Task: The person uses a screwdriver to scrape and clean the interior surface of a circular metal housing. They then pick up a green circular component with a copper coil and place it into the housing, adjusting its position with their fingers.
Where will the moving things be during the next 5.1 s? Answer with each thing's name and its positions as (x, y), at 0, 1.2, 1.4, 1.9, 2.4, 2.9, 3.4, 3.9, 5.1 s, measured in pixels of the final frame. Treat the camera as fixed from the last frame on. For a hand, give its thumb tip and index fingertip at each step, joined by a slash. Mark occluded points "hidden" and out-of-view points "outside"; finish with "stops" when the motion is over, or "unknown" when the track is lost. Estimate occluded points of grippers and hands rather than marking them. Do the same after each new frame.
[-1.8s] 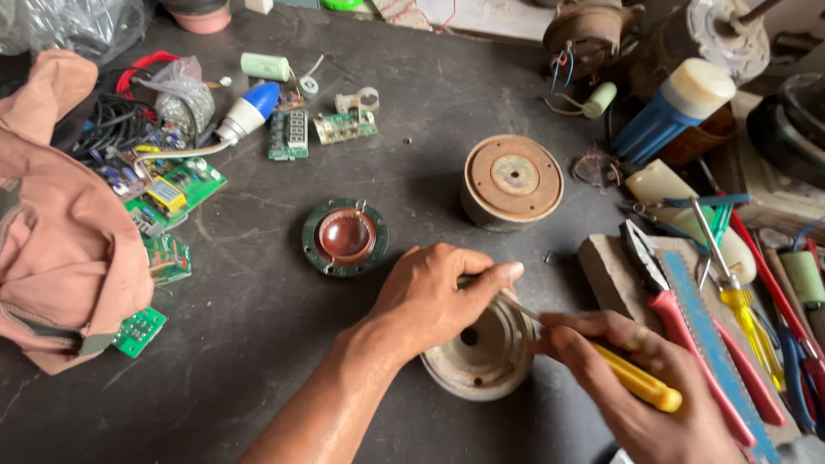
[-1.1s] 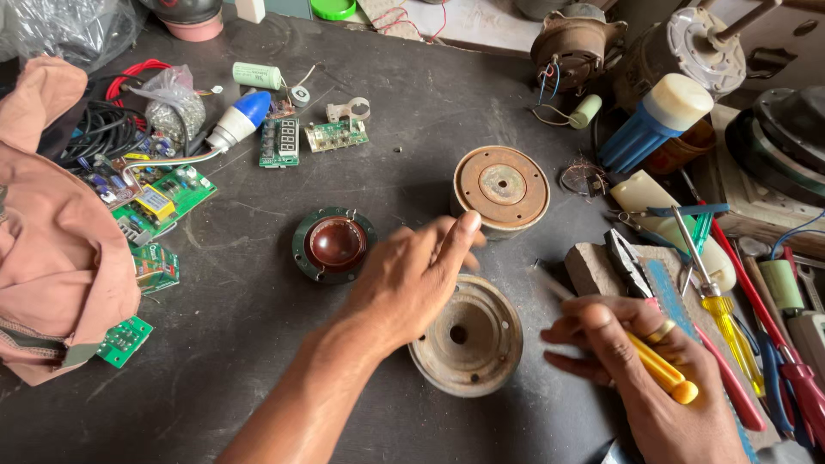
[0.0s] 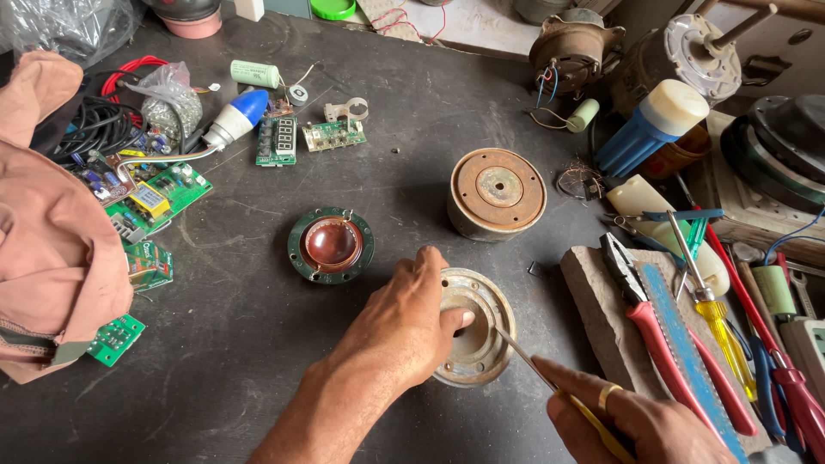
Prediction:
yellow-handled screwdriver: (574, 402) (529, 400) (530, 421) (536, 408) (537, 400) (547, 372) (538, 385) (503, 377) (512, 344)
circular metal housing: (469, 327) (483, 309) (484, 317) (481, 322) (483, 326) (474, 321) (479, 324) (482, 322) (469, 341)
left hand: (461, 317)/(426, 258) (451, 291)/(451, 260) (458, 286)/(457, 262) (461, 263)/(453, 273) (441, 315)/(451, 264) (467, 317)/(451, 273) (476, 267)/(460, 270) (486, 265)/(475, 259) (499, 288)/(494, 281)
right hand: (565, 415)/(557, 384) (507, 395)/(513, 349) (503, 383)/(509, 328) (508, 395)/(513, 336) (517, 384)/(519, 335) (530, 370)/(535, 329) (516, 382)/(520, 333) (508, 398)/(497, 337) (539, 384)/(522, 348)

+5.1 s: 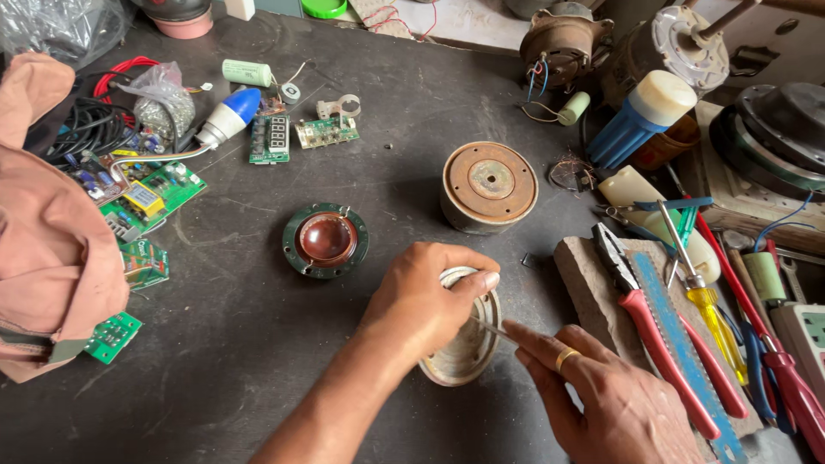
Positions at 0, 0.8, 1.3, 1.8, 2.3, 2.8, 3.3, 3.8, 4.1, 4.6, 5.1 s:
yellow-handled screwdriver: (505, 334) (533, 395) (530, 403) (536, 405) (543, 407) (550, 409) (485, 375) (487, 355) (488, 345) hidden hidden
circular metal housing: (462, 329) (482, 320) (482, 313) (478, 313) (473, 326) (473, 328) (489, 318) (487, 310) (479, 310) (477, 309) (482, 320)
left hand: (491, 278)/(487, 272) (503, 269)/(496, 265) (501, 267)/(495, 261) (498, 267)/(491, 259) (498, 273)/(492, 272) (495, 278)/(489, 279) (509, 269)/(504, 262) (486, 278)/(479, 262) (465, 268)/(455, 255) (464, 258)/(477, 254) (471, 268)/(474, 269)
right hand: (532, 372)/(516, 337) (515, 389)/(498, 351) (517, 389)/(499, 350) (526, 378)/(506, 335) (534, 369)/(505, 326) (507, 392)/(489, 358) (490, 379)/(478, 350) (507, 417)/(489, 364) (514, 395)/(495, 353) (518, 383)/(503, 342) (514, 386)/(497, 345)

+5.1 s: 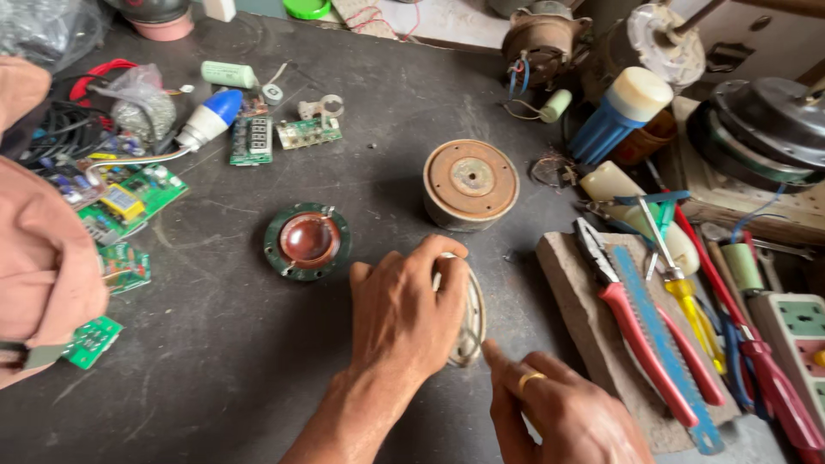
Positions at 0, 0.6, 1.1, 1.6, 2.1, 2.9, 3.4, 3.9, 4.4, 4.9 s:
yellow-handled screwdriver: hidden (583, 313) (541, 317) (543, 335) (561, 342) (472, 280) (531, 333) (538, 284) stops
circular metal housing: (467, 313) (473, 296) (466, 305) (468, 306) (469, 307) (467, 313) (462, 304) (451, 295) (482, 312) (450, 313)
green ring with copper coil: (307, 241) (307, 241) (307, 241) (307, 241) (307, 241) (307, 241) (318, 235) (328, 230) (423, 291) (349, 197)
left hand: (454, 261)/(457, 262) (451, 244)/(449, 236) (439, 264)/(429, 283) (447, 294)/(428, 247) (457, 293)/(442, 249) (461, 297)/(452, 249) (400, 251)/(361, 173) (349, 272)/(310, 188) (440, 352)/(420, 216) (388, 247)/(307, 127)
right hand: (498, 377)/(482, 338) (541, 319)/(551, 296) (491, 316)/(507, 321) (510, 326)/(514, 333) (531, 338)/(527, 303) (498, 332)/(479, 290) (532, 317)/(538, 282) (492, 343)/(482, 312) (504, 330)/(502, 333) (514, 324)/(522, 306)

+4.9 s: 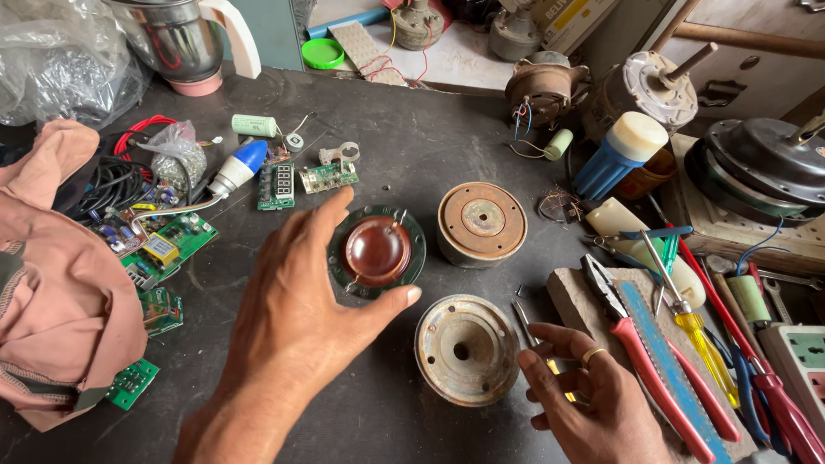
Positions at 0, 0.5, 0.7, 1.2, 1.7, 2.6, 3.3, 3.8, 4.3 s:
circular metal housing: (467, 349) (489, 388) (485, 380) (478, 361) (489, 377) (477, 355) (479, 351) (476, 350) (470, 359)
green ring with copper coil: (376, 251) (349, 203) (353, 200) (442, 273) (481, 343) (476, 344) (479, 348) (476, 346) (488, 338)
left hand: (409, 291)/(338, 188) (389, 240)/(310, 157) (398, 239)/(309, 148) (457, 336)/(410, 195) (482, 403)/(472, 260) (470, 395)/(476, 311) (463, 389)/(471, 310) (461, 408)/(464, 296) (465, 412)/(451, 291)
right hand: (529, 360)/(536, 341) (527, 367)/(529, 356) (520, 362)/(526, 351) (519, 368)/(524, 364) (534, 359)/(522, 347) (526, 372)/(526, 342) (511, 379)/(513, 341) (489, 389)/(492, 352) (502, 375)/(500, 353)

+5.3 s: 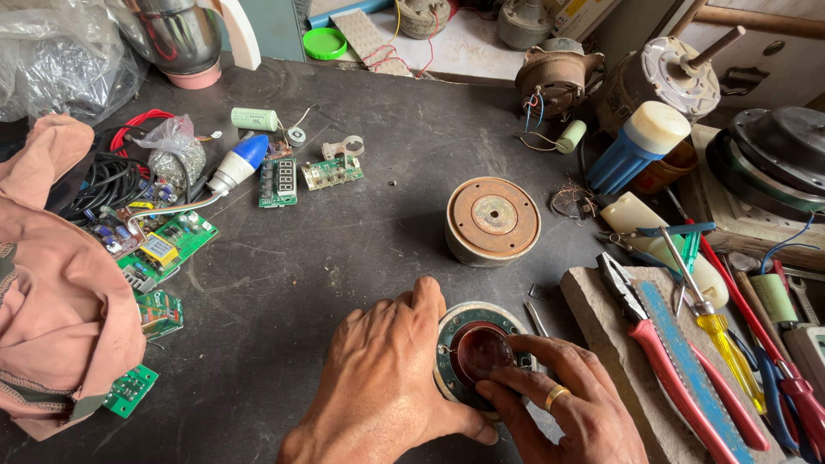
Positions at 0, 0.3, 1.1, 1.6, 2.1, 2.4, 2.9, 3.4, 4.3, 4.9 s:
left hand: (482, 442)/(422, 283) (483, 443)/(418, 282) (428, 362)/(430, 351) (436, 364)/(425, 364) (439, 369)/(430, 350) (438, 365)/(426, 362) (447, 368)/(431, 360) (453, 360)/(452, 345) (435, 373)/(428, 364) (433, 368)/(426, 366)
right hand: (491, 401)/(496, 373) (488, 401)/(495, 375) (486, 400)/(486, 371) stops

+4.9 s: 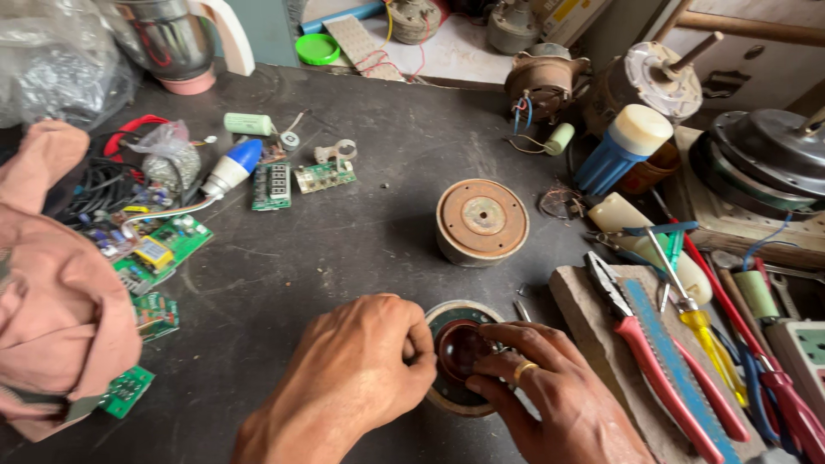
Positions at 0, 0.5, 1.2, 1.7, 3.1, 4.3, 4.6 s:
green ring with copper coil: (463, 352) (460, 354) (458, 357) (460, 355) (470, 344) (468, 343) (480, 344)
left hand: (420, 364)/(414, 362) (410, 345)/(406, 339) (423, 353)/(401, 345) (450, 363)/(439, 326) (463, 379)/(450, 362) (474, 361)/(441, 364) (475, 361)/(452, 337)
right hand: (482, 393)/(469, 364) (481, 396)/(477, 363) (507, 348)/(507, 317) (503, 358)/(504, 334) (499, 374)/(504, 360) (503, 362)/(500, 344) (500, 352)/(495, 337)

